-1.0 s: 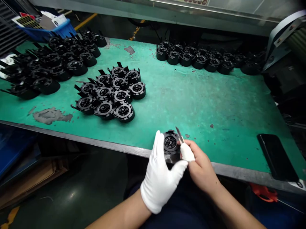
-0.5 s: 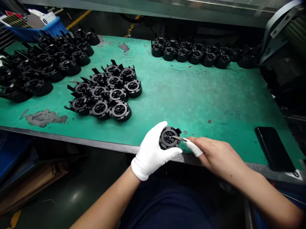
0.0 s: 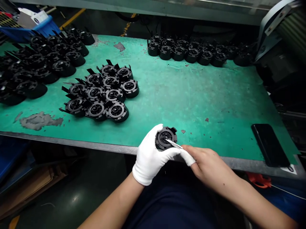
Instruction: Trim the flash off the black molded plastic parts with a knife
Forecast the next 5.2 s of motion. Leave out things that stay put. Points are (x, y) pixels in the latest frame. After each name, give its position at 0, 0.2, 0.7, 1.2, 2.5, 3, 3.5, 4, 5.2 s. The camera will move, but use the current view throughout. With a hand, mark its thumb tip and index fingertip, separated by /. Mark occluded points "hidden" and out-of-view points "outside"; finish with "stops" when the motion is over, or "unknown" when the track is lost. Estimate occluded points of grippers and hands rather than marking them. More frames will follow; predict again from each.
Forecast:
black round molded plastic part: (166, 139) (164, 140) (170, 138) (171, 138) (170, 139) (172, 138) (172, 138) (165, 135) (169, 138)
small trimming knife: (177, 146) (178, 141) (186, 134) (184, 140) (181, 140) (184, 139) (185, 143) (184, 140) (181, 149)
left hand: (179, 150)/(162, 127) (177, 149)/(159, 129) (178, 158)/(159, 132) (183, 153)/(167, 125) (184, 150)/(168, 129) (187, 148)/(171, 133) (188, 147)/(171, 135) (173, 151)/(167, 118) (182, 151)/(165, 126)
right hand: (191, 156)/(179, 149) (187, 156)/(176, 149) (199, 143)/(187, 136) (200, 149)/(188, 140) (193, 147)/(186, 137) (195, 146)/(187, 139) (199, 151)/(191, 143) (194, 143)/(185, 139) (197, 159)/(182, 150)

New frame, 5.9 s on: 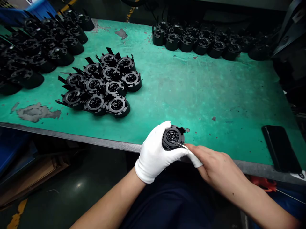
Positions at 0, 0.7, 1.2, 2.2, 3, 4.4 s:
black round molded plastic part: (173, 138) (160, 122) (174, 131) (178, 131) (175, 135) (172, 136)
small trimming knife: (183, 146) (200, 139) (190, 137) (191, 129) (192, 140) (195, 140)
left hand: (187, 152)/(170, 124) (168, 132)/(153, 107) (179, 141)/(174, 117) (187, 142)/(174, 119) (182, 146)/(175, 120) (184, 148)/(170, 123)
right hand: (202, 161)/(185, 146) (217, 153)/(199, 141) (202, 140)/(191, 134) (201, 137)/(194, 128) (203, 148)/(193, 142) (202, 153)/(189, 153)

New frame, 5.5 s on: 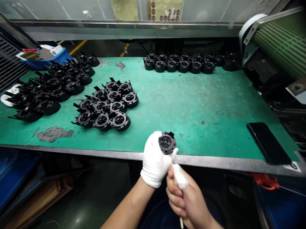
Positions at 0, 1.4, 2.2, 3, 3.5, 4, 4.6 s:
black round molded plastic part: (166, 142) (160, 133) (169, 159) (176, 162) (175, 163) (180, 174) (164, 162)
small trimming knife: (174, 167) (175, 136) (188, 162) (181, 162) (181, 162) (190, 163) (175, 162)
left hand: (176, 149)/(163, 134) (169, 139)/(155, 121) (167, 156)/(163, 140) (170, 162)/(174, 156) (170, 164)/(175, 158) (190, 204)/(170, 148) (168, 166)/(168, 154)
right hand: (179, 171)/(176, 178) (185, 136)/(177, 132) (176, 167)/(173, 155) (187, 167)/(186, 179) (187, 168)/(183, 177) (181, 175)/(173, 162) (180, 171)/(170, 167)

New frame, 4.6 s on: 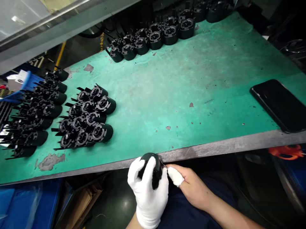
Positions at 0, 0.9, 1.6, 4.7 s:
small trimming knife: (164, 165) (164, 162) (165, 163) (142, 104)
left hand: (159, 169)/(152, 160) (161, 168)/(156, 165) (160, 170)/(159, 169) unknown
right hand: (170, 174)/(160, 171) (169, 169)/(164, 174) (170, 169)/(167, 178) (152, 102)/(155, 101)

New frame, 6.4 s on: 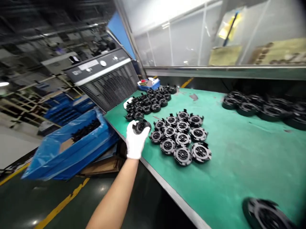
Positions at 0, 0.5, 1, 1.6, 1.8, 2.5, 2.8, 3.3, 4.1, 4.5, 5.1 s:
black round molded plastic part: (265, 216) (265, 216) (265, 216) (276, 212) (275, 228) (263, 207) (250, 206) (248, 201) (263, 220) (265, 222) (267, 225)

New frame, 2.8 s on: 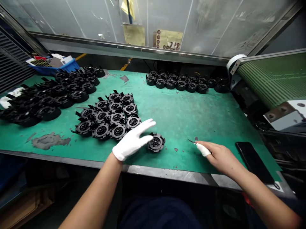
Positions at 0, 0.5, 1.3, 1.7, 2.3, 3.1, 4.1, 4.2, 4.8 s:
small trimming knife: (194, 142) (185, 126) (171, 148) (170, 149) (171, 150) (172, 150) (171, 154) stops
black round molded plastic part: (155, 142) (156, 141) (162, 146) (163, 147) (164, 147) (164, 147) (165, 151) stops
left hand: (155, 142)/(156, 125) (163, 147)/(155, 127) (173, 153)/(163, 134) (174, 152)/(163, 134) (174, 153)/(164, 135) (173, 155)/(166, 136) (176, 160)/(163, 138) stops
right hand: (206, 149)/(196, 143) (192, 133)/(186, 129) (187, 153)/(173, 146) (187, 156)/(174, 148) (186, 157)/(175, 148) (186, 156)/(178, 149) (183, 157)/(174, 154) (183, 155)/(175, 151) (185, 158)/(176, 153)

